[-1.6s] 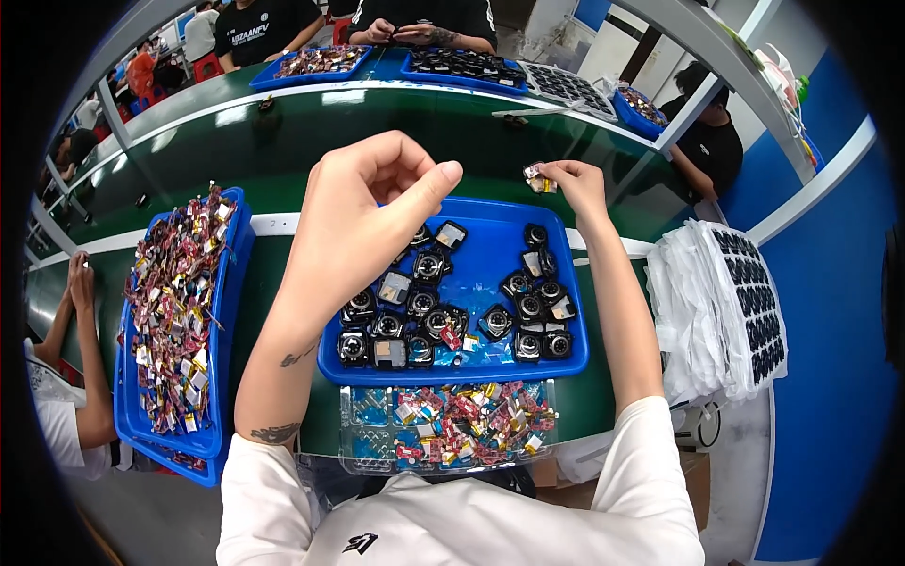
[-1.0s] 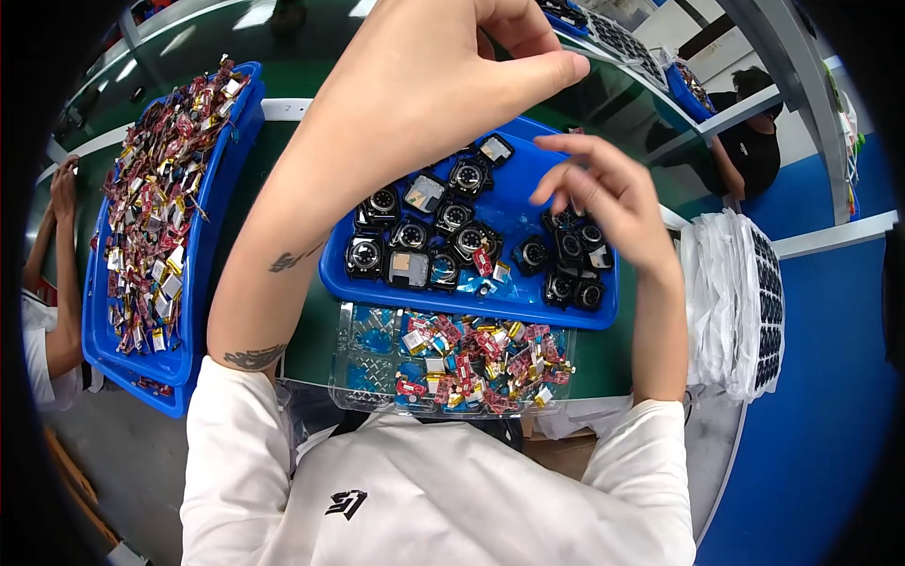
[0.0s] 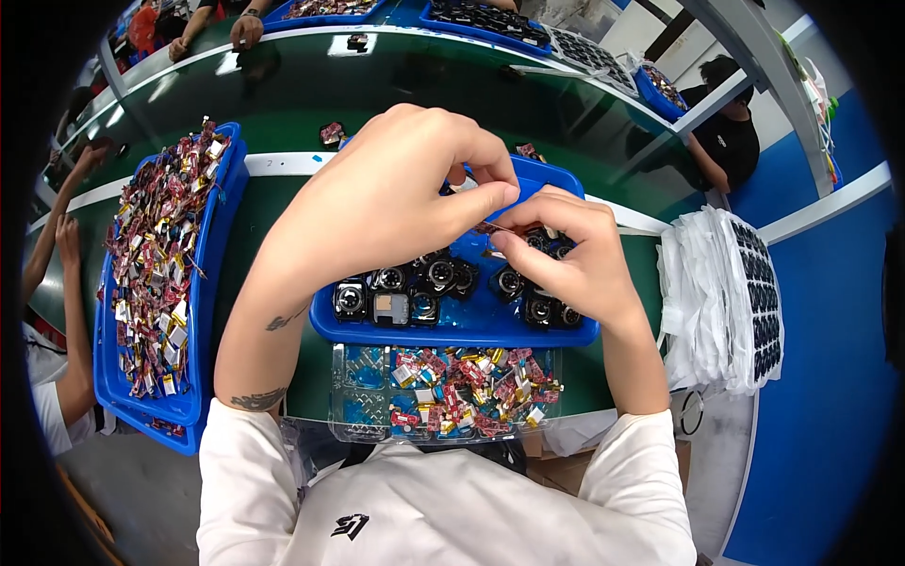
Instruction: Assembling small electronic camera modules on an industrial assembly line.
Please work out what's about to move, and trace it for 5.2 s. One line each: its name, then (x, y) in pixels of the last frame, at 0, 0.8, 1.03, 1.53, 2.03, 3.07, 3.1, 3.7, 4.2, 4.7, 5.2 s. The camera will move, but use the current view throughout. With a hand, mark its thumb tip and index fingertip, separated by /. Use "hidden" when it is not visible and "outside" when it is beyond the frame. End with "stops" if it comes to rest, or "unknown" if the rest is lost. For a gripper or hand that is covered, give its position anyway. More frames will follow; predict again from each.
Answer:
red circuit board with battery: (488, 228) (512, 185) (510, 177) (468, 176) (468, 175) (435, 116) (438, 119) (452, 126) (437, 125) (444, 126) (446, 127)
black camera housing: hidden hidden hidden hidden hidden hidden hidden (471, 291) (496, 120) (510, 129) (512, 137)
left hand: (500, 193)/(494, 178) (496, 191)/(489, 176) (496, 187)/(487, 171) (505, 184)/(495, 172) (512, 189)/(502, 181) (497, 118)/(490, 119) (501, 121)/(494, 123) (518, 136)/(506, 138) (479, 120)/(474, 120) (488, 123)/(492, 119) (490, 124)/(491, 119)
right hand: (501, 242)/(501, 228) (536, 189)/(521, 178) (536, 185)/(525, 164) (536, 189)/(530, 169) (552, 189)/(542, 178) (408, 237)/(391, 214) (415, 243)/(397, 220) (468, 313)/(454, 277) (514, 135)/(501, 93) (516, 140)/(519, 98) (522, 145)/(525, 108)

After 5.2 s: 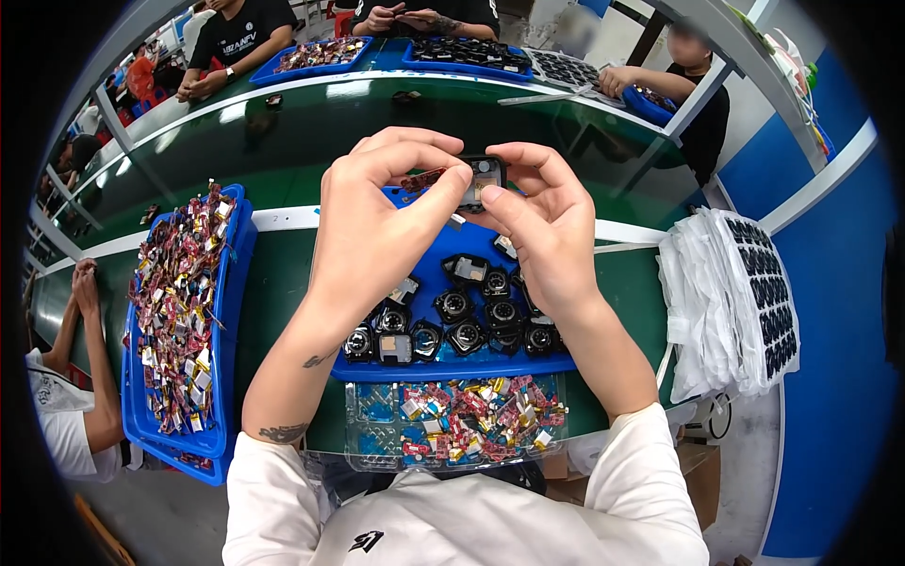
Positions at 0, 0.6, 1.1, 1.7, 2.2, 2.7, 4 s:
red circuit board with battery: (421, 180) (422, 183) (421, 186) (434, 189) (472, 172) (496, 180) (517, 180)
black camera housing: (481, 181) (484, 184) (484, 186) (490, 192) (501, 174) (506, 179) (523, 181)
left hand: (457, 173)/(459, 168) (455, 174)/(457, 168) (459, 176)/(464, 174) (464, 181)/(465, 176) (473, 185)/(465, 172) (490, 197)/(487, 195) (415, 111)/(407, 143)
right hand: (490, 187)/(492, 150) (489, 189)/(495, 156) (495, 183)/(498, 155) (494, 187)/(502, 167) (515, 164)/(510, 146) (513, 179)/(519, 161) (515, 172)/(517, 162)

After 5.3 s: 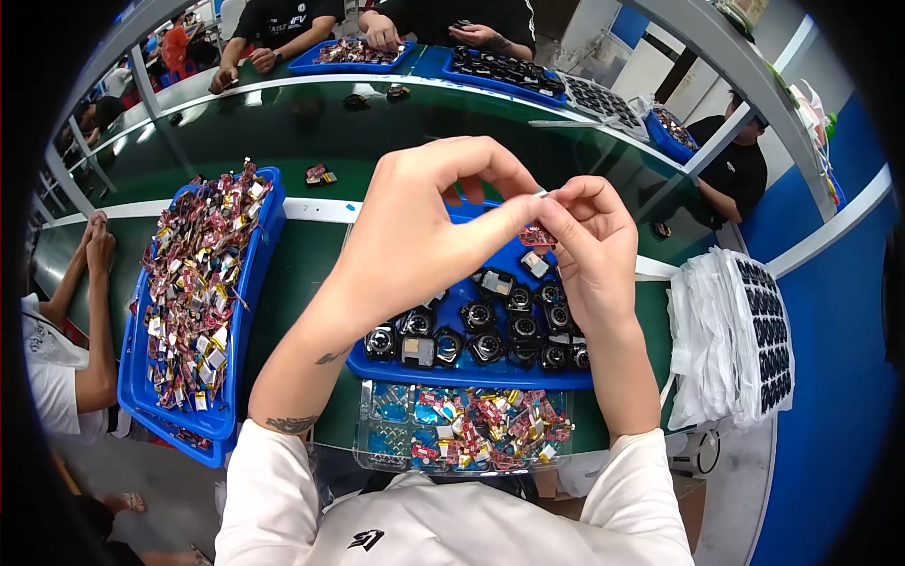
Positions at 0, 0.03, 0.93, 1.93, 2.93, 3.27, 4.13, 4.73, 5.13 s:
red circuit board with battery: (537, 233) (538, 229) hidden hidden (483, 264) (503, 284) (514, 214) (514, 203) (510, 205)
black camera housing: hidden hidden hidden hidden hidden (500, 390) (540, 206) (552, 195) (530, 209)
left hand: (528, 199)/(519, 188) (529, 212)/(522, 194) (556, 243)/(562, 227) (466, 190)/(456, 194) (496, 262)/(481, 250) (518, 283)/(512, 269) (518, 210)/(507, 209) (513, 210)/(508, 209) (509, 203)/(506, 199)
right hand: (547, 202)/(556, 187) (548, 201)/(557, 186) (587, 206)/(578, 204) (523, 218)/(514, 205) (480, 388)/(484, 380) (502, 398)/(484, 374) (501, 214)/(506, 197) (557, 193)/(564, 158) (536, 208)/(538, 179)

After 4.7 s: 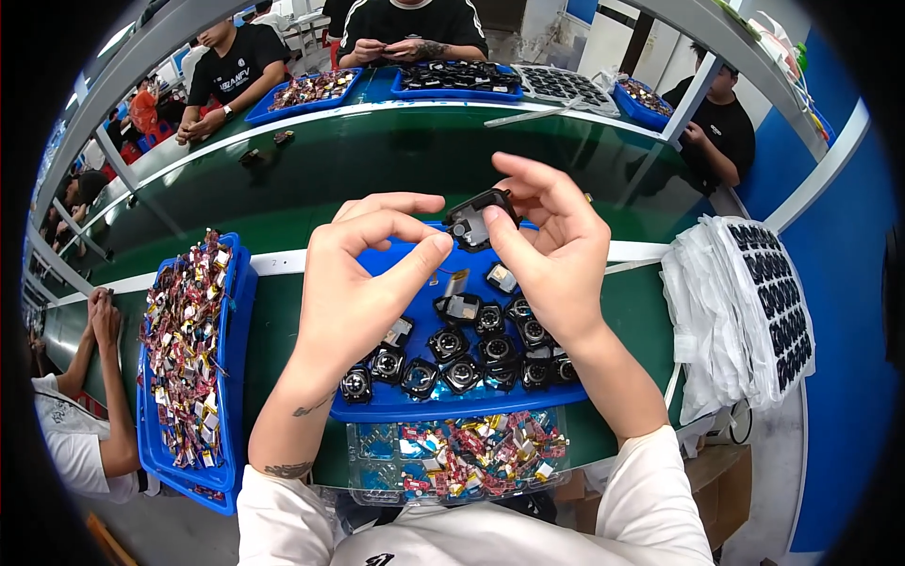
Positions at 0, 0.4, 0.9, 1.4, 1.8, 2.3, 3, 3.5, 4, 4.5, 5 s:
red circuit board with battery: (441, 238) (437, 241) (459, 234) (470, 237) (457, 231) (616, 209) hidden hidden hidden hidden hidden
black camera housing: (481, 219) (458, 241) (485, 229) (492, 238) (477, 236) (622, 212) hidden hidden hidden hidden hidden
left hand: (440, 246)/(437, 245) (435, 240)/(433, 235) (451, 248)/(444, 232) (463, 254)/(462, 254) (461, 246)/(446, 235) (444, 235)/(445, 236) (453, 257)/(454, 250) (444, 243)/(446, 244) (541, 322)/(515, 336) (527, 466)/(520, 456) (514, 451)/(503, 445)
right hand: (486, 216)/(486, 174) (462, 239)/(458, 207) (495, 216)/(495, 197) (481, 231)/(505, 219) (475, 230)/(481, 208) (630, 202)/(631, 199) (643, 211)/(643, 217) (638, 207)/(648, 206) (627, 204)/(629, 202) (629, 194)/(630, 196) (620, 195)/(620, 194)

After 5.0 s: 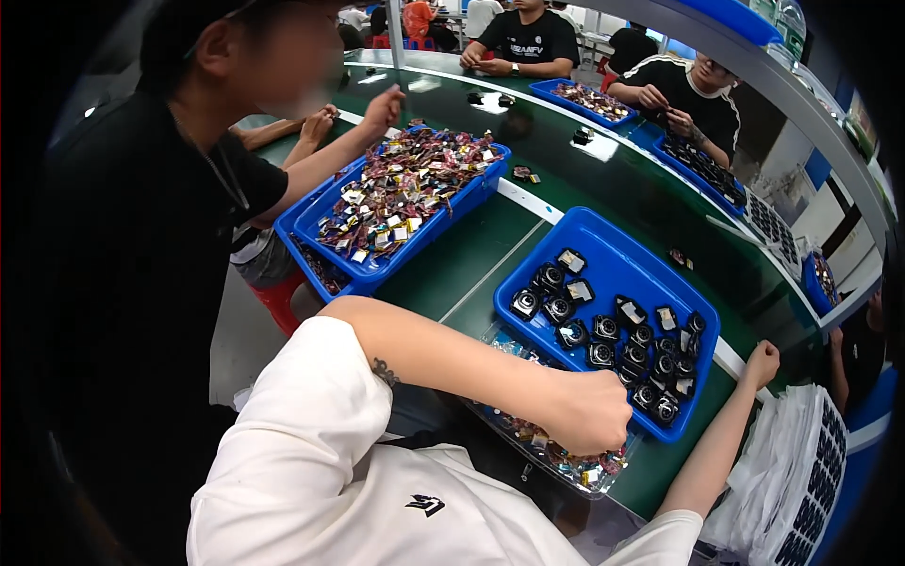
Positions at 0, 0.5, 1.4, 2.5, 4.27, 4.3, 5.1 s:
red circuit board with battery: hidden hidden hidden (585, 393) (576, 357) (572, 351) (552, 338)
left hand: (586, 442)/(584, 430) (577, 374)/(560, 362) (535, 425)/(547, 416) (577, 390)/(582, 383) (563, 364)/(560, 353) (562, 359)/(559, 349) (548, 337)/(549, 305)
right hand: (765, 341)/(765, 343) (761, 345)/(761, 345) (755, 282)/(752, 278) (734, 266)/(730, 263) (592, 367)/(601, 351) (584, 372)/(594, 357) (564, 339)/(569, 326)

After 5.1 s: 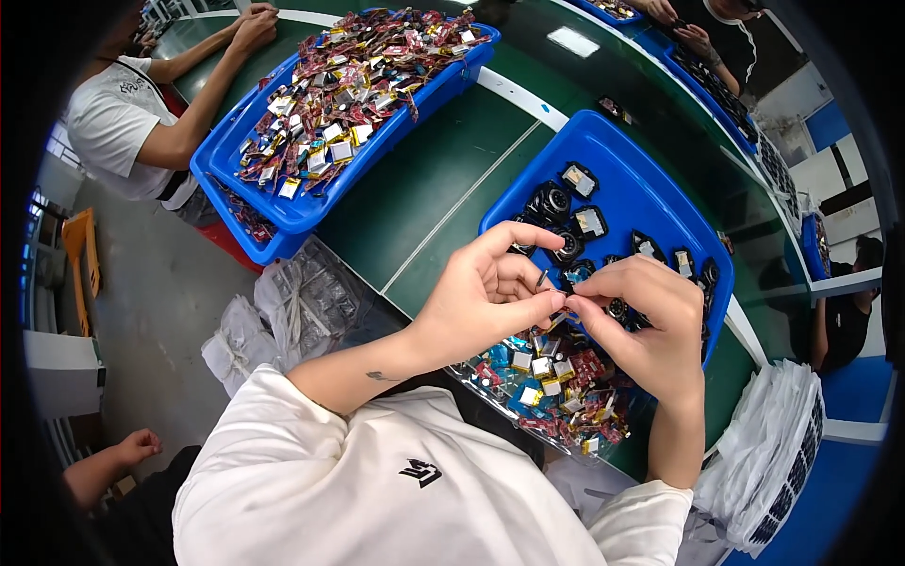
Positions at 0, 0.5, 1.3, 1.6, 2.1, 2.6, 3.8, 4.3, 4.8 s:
red circuit board with battery: (563, 300) (578, 331) (585, 318) (602, 307) (552, 311) (523, 319) (491, 284) (495, 289) (517, 298)
black camera housing: hidden hidden hidden hidden hidden (584, 276) (584, 276) (578, 280) (618, 266)
left hand: (557, 298)/(557, 249) (570, 311)/(587, 284) (567, 324)/(580, 306) (542, 338)/(545, 272) (538, 320)/(534, 308) (547, 340)/(544, 322) (517, 296)/(515, 292) (523, 303)/(523, 301) (537, 313)/(536, 307)
right hand: (579, 303)/(588, 288) (576, 346)/(599, 325) (587, 325)/(600, 318) (604, 301)/(615, 248) (571, 317)/(570, 281) (570, 309)/(575, 287) (585, 325)/(578, 311) (589, 300)/(581, 265) (617, 254)/(629, 253)

